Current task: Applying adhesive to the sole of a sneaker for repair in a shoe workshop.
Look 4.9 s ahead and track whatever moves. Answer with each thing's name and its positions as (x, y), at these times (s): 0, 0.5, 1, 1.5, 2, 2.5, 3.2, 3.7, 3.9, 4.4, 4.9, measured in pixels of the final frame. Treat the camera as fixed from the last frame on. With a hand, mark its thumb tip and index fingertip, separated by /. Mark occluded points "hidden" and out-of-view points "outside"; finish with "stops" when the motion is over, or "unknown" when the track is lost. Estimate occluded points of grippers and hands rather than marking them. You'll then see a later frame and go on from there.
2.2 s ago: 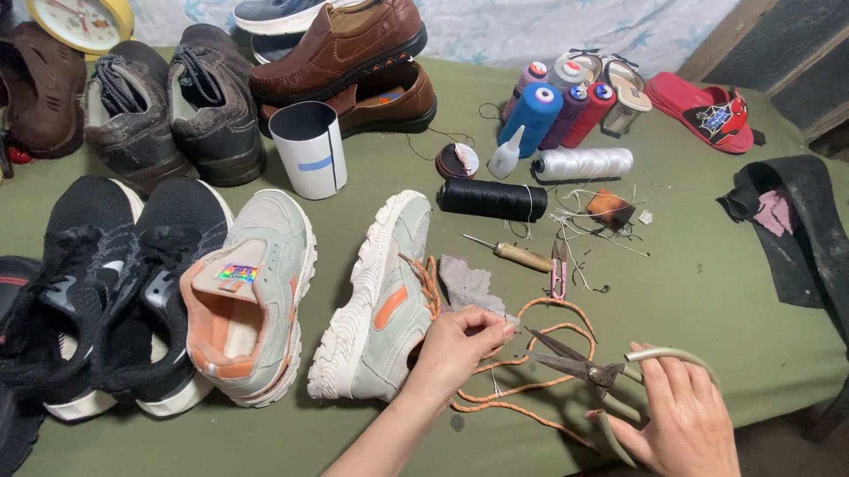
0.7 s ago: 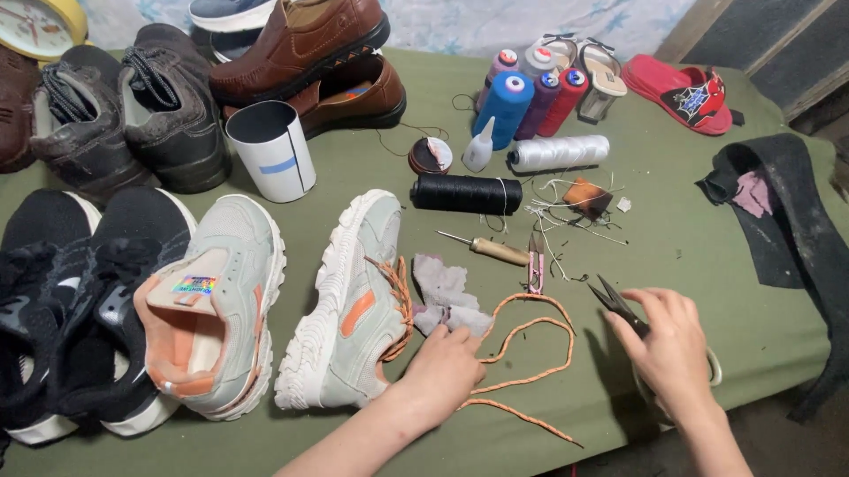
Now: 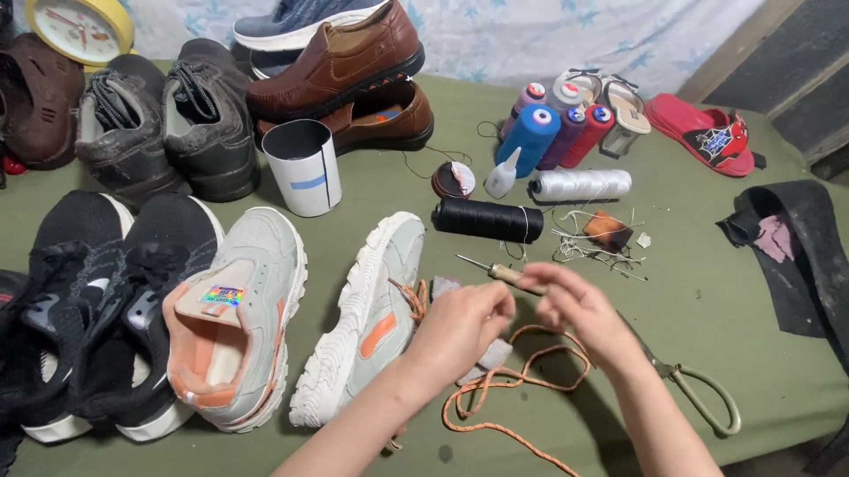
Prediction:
pink thread snips: (552, 294) (552, 294) (575, 277) (615, 265) (574, 225) (579, 259) (553, 307) stops
grey cloth scrap: (478, 338) (478, 338) (478, 338) (478, 338) (478, 338) (478, 338) (478, 338) (459, 332) (466, 326) (497, 315) (497, 315)
loose orange shoelace: (517, 378) (517, 378) (517, 378) (517, 378) (517, 378) (517, 378) (520, 374) (517, 328) (523, 339) (497, 356) (497, 356)
grey and orange sneaker with orange laces: (367, 329) (367, 329) (367, 329) (367, 329) (367, 329) (367, 329) (367, 329) (367, 329) (367, 329) (374, 312) (373, 321)
left hand: (502, 322)/(501, 317) (508, 472)/(517, 381) (474, 412)/(480, 396) (462, 402)/(470, 377) (467, 405)/(475, 379) (463, 402)/(466, 388) (461, 401)/(467, 388) (457, 417)/(461, 379) (463, 443)/(469, 413) (365, 388)/(313, 323) (309, 414)/(323, 343)
right hand: (549, 294)/(529, 270) (612, 279)/(615, 256) (602, 295)/(598, 281) (649, 282)/(646, 266) (593, 229)/(584, 221) (605, 273)/(599, 258) (473, 453)/(481, 362) (567, 306)/(596, 270) (465, 352)/(474, 331) (454, 346)/(459, 310) (391, 383)/(404, 320)

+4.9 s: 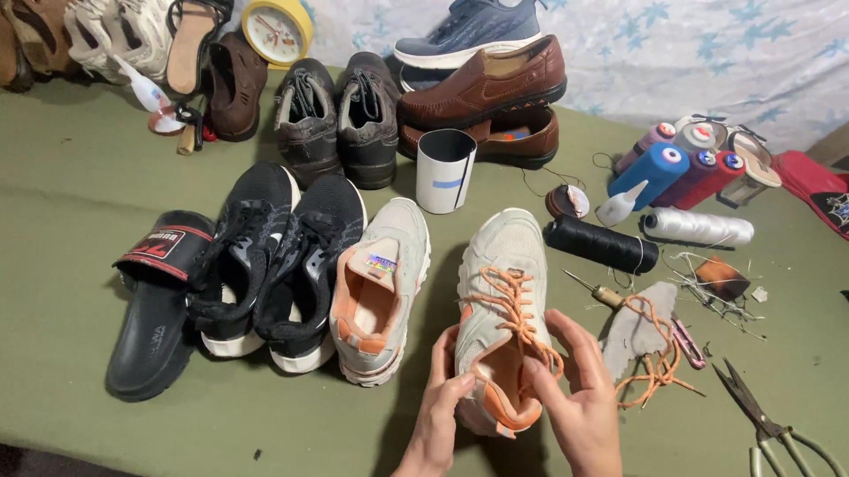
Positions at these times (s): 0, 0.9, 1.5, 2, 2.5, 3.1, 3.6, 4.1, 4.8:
grey and orange sneaker with orange laces: (501, 318) (526, 306) (510, 326) (511, 310) (518, 317) (536, 299) (526, 306) (506, 321) (498, 323)
left hand: (465, 379)/(467, 326) (511, 411)/(461, 342) (496, 365)/(491, 280) (485, 314)/(478, 263) (497, 316)/(488, 277) (489, 331)/(464, 267) (509, 344)/(480, 274) (488, 319)/(486, 295) (474, 309)/(486, 302)
right hand: (532, 372)/(548, 319) (558, 366)/(536, 357) (554, 378)/(540, 376) (584, 358)/(543, 349) (562, 355)/(540, 340) (570, 367)/(556, 351) (496, 386)/(511, 357) (503, 367)/(484, 360) (479, 474)/(468, 443)

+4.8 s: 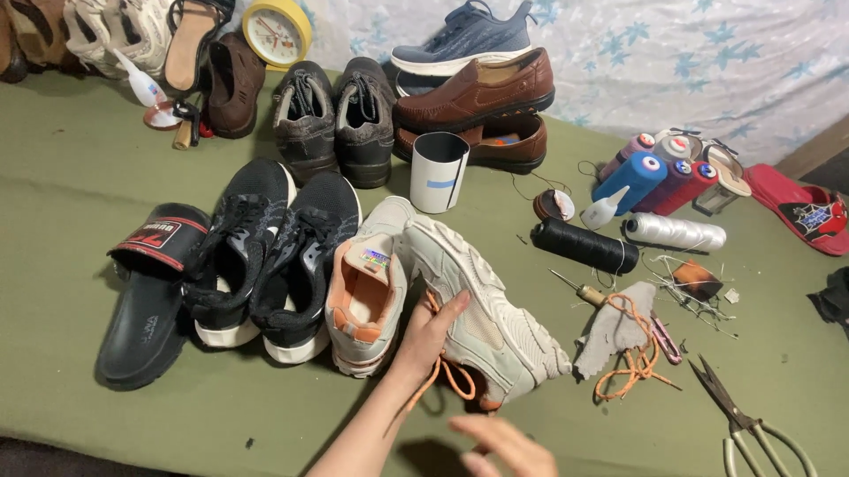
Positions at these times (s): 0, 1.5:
grey and orange sneaker with orange laces: (483, 315) (500, 340)
left hand: (462, 299)/(472, 294) (498, 338)/(488, 292)
right hand: (467, 458)/(456, 429) (520, 334)/(531, 308)

